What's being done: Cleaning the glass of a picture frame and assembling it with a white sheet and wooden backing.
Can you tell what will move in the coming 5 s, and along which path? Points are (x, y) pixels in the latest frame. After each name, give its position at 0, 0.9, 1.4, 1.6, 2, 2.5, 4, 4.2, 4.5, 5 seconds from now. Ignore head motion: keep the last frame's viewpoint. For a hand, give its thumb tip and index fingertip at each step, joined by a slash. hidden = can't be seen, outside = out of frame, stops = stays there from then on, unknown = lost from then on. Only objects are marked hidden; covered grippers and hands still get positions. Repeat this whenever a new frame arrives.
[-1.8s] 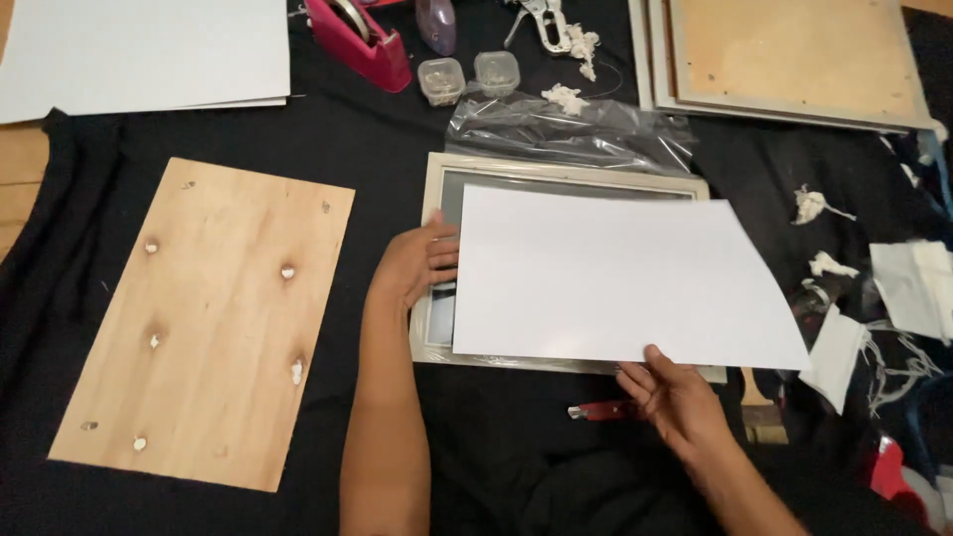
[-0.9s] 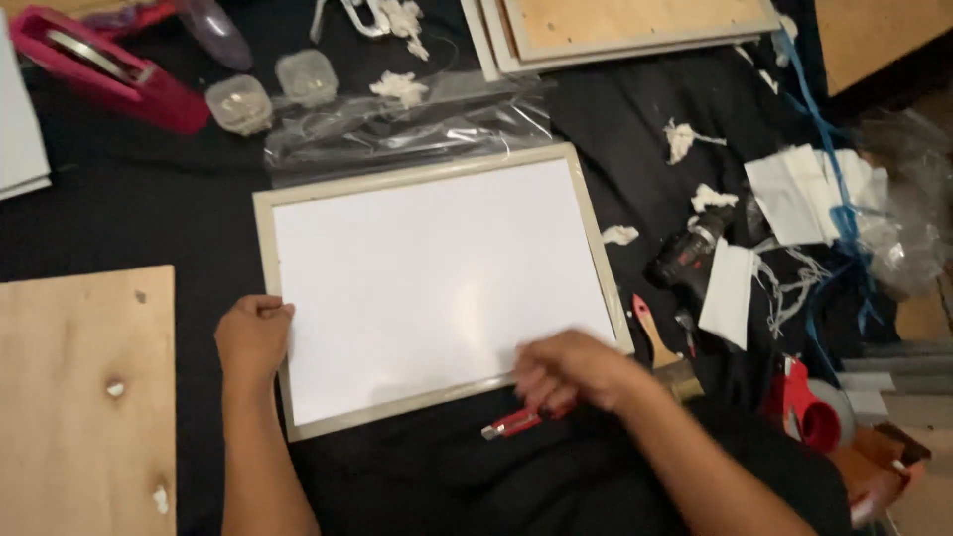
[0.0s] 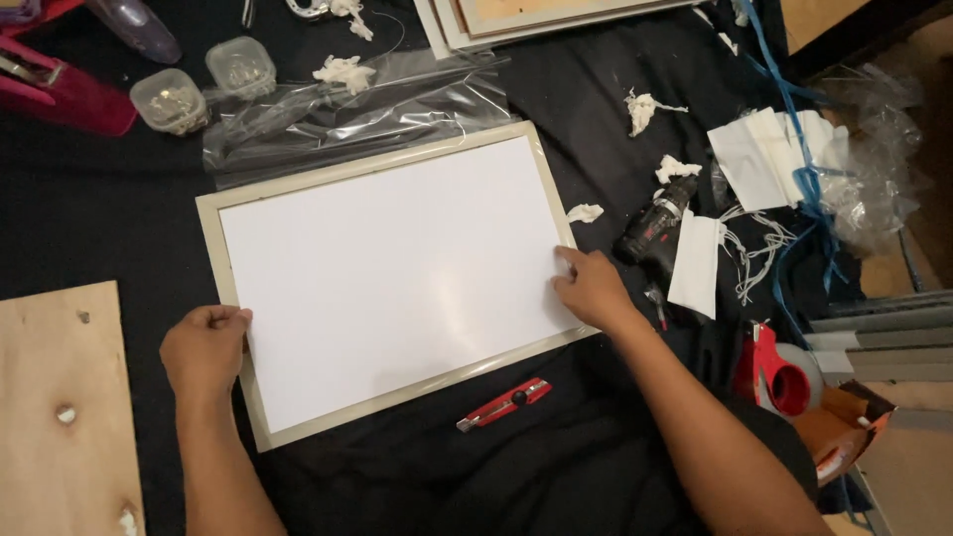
left hand: (243, 313)/(242, 318) (245, 318)/(238, 322) (245, 311)/(235, 320) (249, 313)/(240, 318) (250, 316)/(243, 316) (254, 307)/(237, 316) (279, 336)/(200, 294) (293, 383)/(198, 320) (295, 383)/(205, 322) (275, 361)/(192, 315)
right hand: (558, 278)/(557, 251) (534, 227)/(548, 200) (534, 222)/(549, 199) (539, 221)/(547, 199) (549, 214)/(553, 195) (546, 222)/(553, 200) (519, 239)/(546, 201) (509, 292)/(538, 205) (510, 311)/(523, 216) (518, 312)/(526, 218)

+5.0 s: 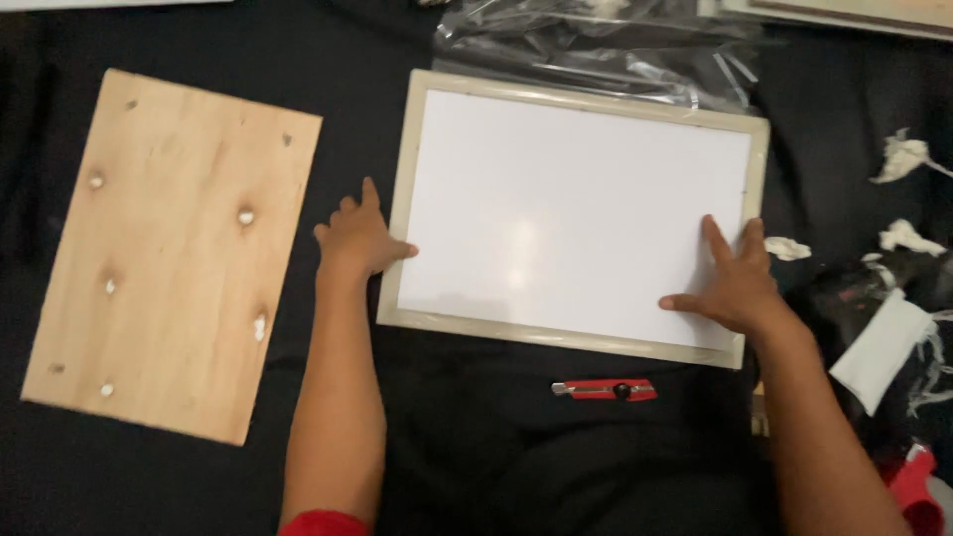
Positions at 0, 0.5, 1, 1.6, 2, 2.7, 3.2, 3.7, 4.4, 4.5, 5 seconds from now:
white paper sheet: (575, 214) (568, 222) (568, 219) (557, 224) (553, 225) (557, 222) (558, 222) (557, 220) (566, 210) (565, 214) (568, 223)
left hand: (418, 251)/(365, 178) (420, 246)/(374, 179) (462, 281)/(405, 179) (526, 330)/(520, 221) (531, 335)/(526, 224) (620, 376)/(641, 321) (654, 397)/(656, 319) (652, 388)/(649, 314) (508, 339)/(479, 302) (470, 287)/(441, 244) (448, 288)/(380, 208)
right hand: (661, 308)/(712, 218) (661, 300)/(706, 219) (663, 332)/(704, 242) (687, 350)/(695, 284) (681, 352)/(706, 278) (719, 374)/(699, 331) (715, 374)/(695, 321) (700, 372)/(690, 327) (665, 357)/(671, 308) (668, 350)/(683, 307) (622, 346)/(653, 295)

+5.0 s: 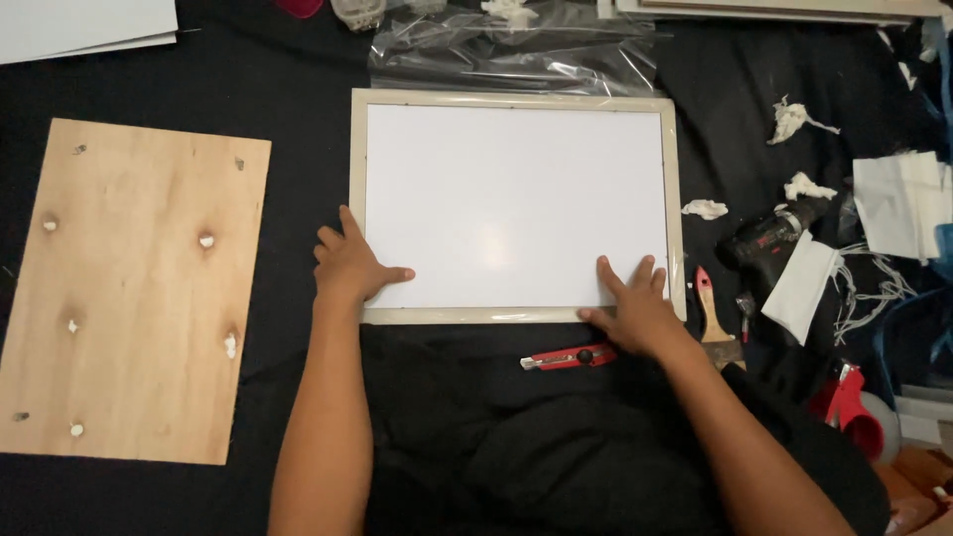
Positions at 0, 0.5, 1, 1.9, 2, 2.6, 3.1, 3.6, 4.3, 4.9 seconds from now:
clear plastic wrap: (514, 54) (514, 54) (514, 54) (514, 54) (514, 54) (514, 54) (514, 54) (514, 54) (485, 52) (507, 202)
left hand: (413, 279)/(340, 212) (418, 309)/(344, 215) (432, 297)/(359, 204) (515, 308)/(518, 262) (518, 307)/(519, 261) (405, 258)/(319, 193) (406, 259)/(329, 197) (420, 227)/(343, 169) (412, 180)/(348, 147) (479, 255)/(501, 181)
right hand: (580, 311)/(603, 263) (566, 297)/(610, 241) (558, 298)/(588, 243) (541, 309)/(541, 297) (541, 308)/(539, 295) (539, 308)/(532, 286) (534, 322)/(527, 277) (550, 229)/(554, 198) (557, 36)/(562, 34) (567, 332)/(560, 290)

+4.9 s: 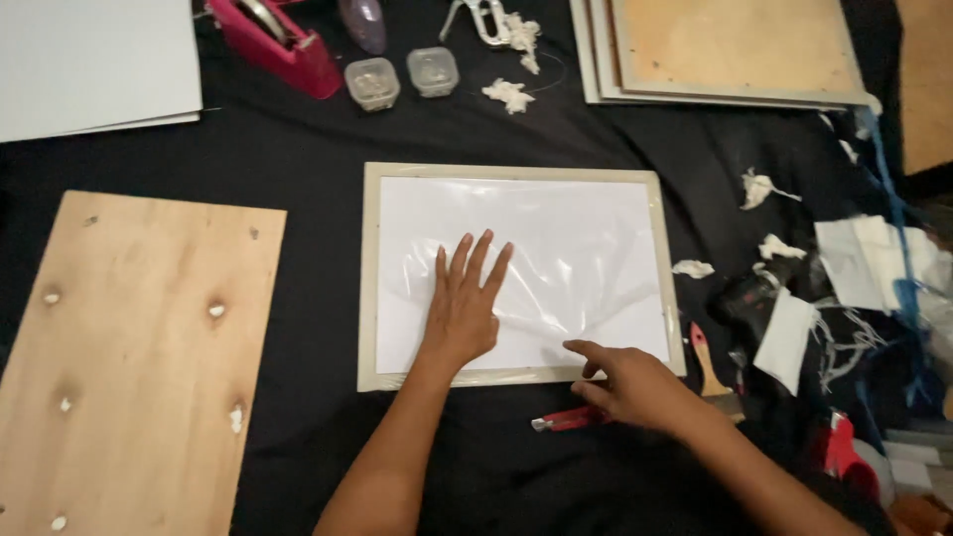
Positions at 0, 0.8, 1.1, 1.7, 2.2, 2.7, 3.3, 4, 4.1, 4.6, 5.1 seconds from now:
clear plastic wrap: (518, 268) (517, 281) (526, 284) (521, 284) (501, 271) (497, 273) (497, 274) (495, 272) (496, 273) (496, 273) (477, 288)
left hand: (489, 316)/(509, 247) (442, 344)/(434, 328) (537, 402)/(537, 317) (548, 397)/(540, 316) (540, 363)/(533, 317) (546, 357)/(538, 322) (541, 370)/(537, 324) (548, 361)/(537, 325) (545, 363)/(537, 326) (549, 368)/(536, 325) (475, 364)/(435, 294)
right hand: (579, 389)/(567, 348) (628, 348)/(626, 346) (605, 357)/(575, 315) (584, 345)/(581, 328) (486, 214)/(512, 177) (482, 215)/(509, 182) unknown

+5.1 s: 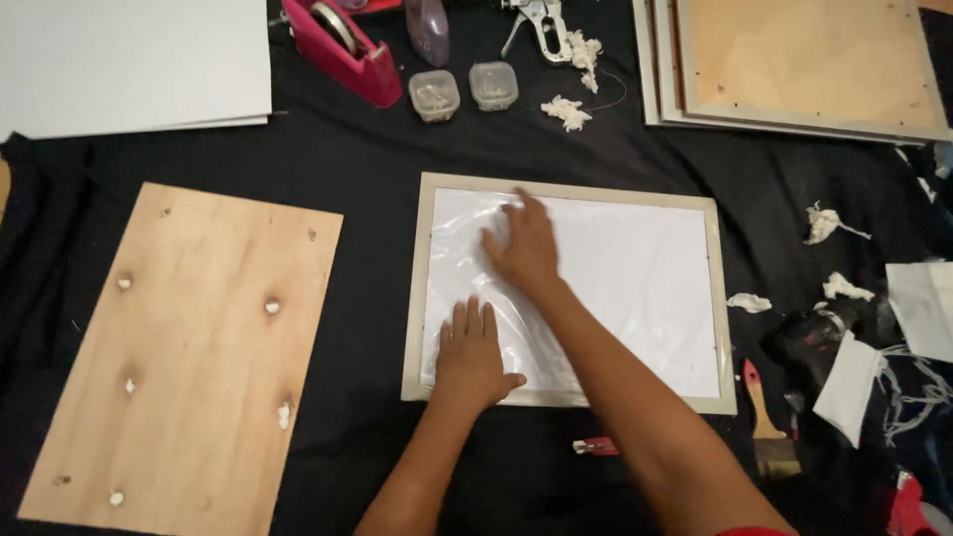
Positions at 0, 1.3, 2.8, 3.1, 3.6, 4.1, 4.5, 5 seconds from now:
plywood backing board: (197, 357) (197, 357) (197, 357) (197, 357) (197, 357) (203, 346) (190, 342) (138, 277)
clear plastic wrap: (529, 305) (558, 286) (545, 290) (547, 292) (566, 292) stops
left hand: (524, 383)/(486, 308) (493, 341)/(498, 342) (582, 369)/(567, 318) (583, 370)/(568, 317) (544, 327)/(519, 298) (197, 456)/(140, 531) (124, 486)/(114, 488) outside
right hand: (486, 232)/(504, 206) (446, 228)/(463, 192) (630, 228)/(659, 206) (630, 228)/(657, 206) (626, 344)/(638, 306) (674, 376)/(683, 352) (673, 365)/(678, 346) (704, 352)/(722, 319)

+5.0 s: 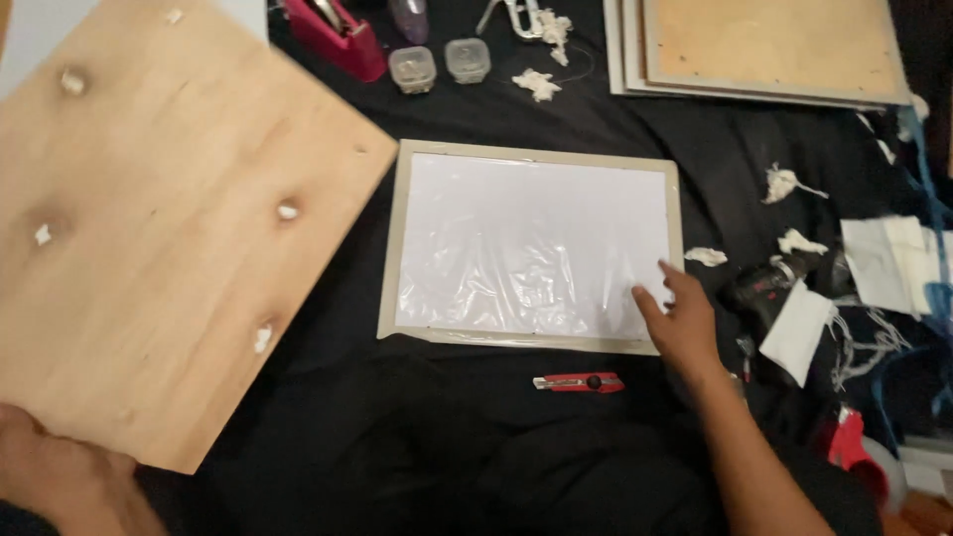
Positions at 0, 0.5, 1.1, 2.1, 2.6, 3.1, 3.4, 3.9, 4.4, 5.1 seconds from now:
plywood backing board: (141, 223) (527, 208) (581, 183) (572, 179) (567, 178) (563, 194) (547, 205) (531, 225) (538, 242) (540, 250)
clear plastic wrap: (530, 256) (530, 256) (530, 256) (530, 256) (484, 311) (486, 318) (497, 321) (473, 319) hidden hidden
left hand: (24, 393)/(23, 362) (338, 216)/(344, 218) (421, 201)/(409, 187) (519, 312)/(482, 256) (556, 371)/(551, 307) (546, 357)/(549, 314) (564, 360)/(555, 340) (566, 328)/(550, 313) (504, 246)/(486, 198) (387, 236)/(351, 218)
right hand: (640, 290)/(661, 263) (776, 244)/(769, 225) (717, 252)/(717, 255) unknown

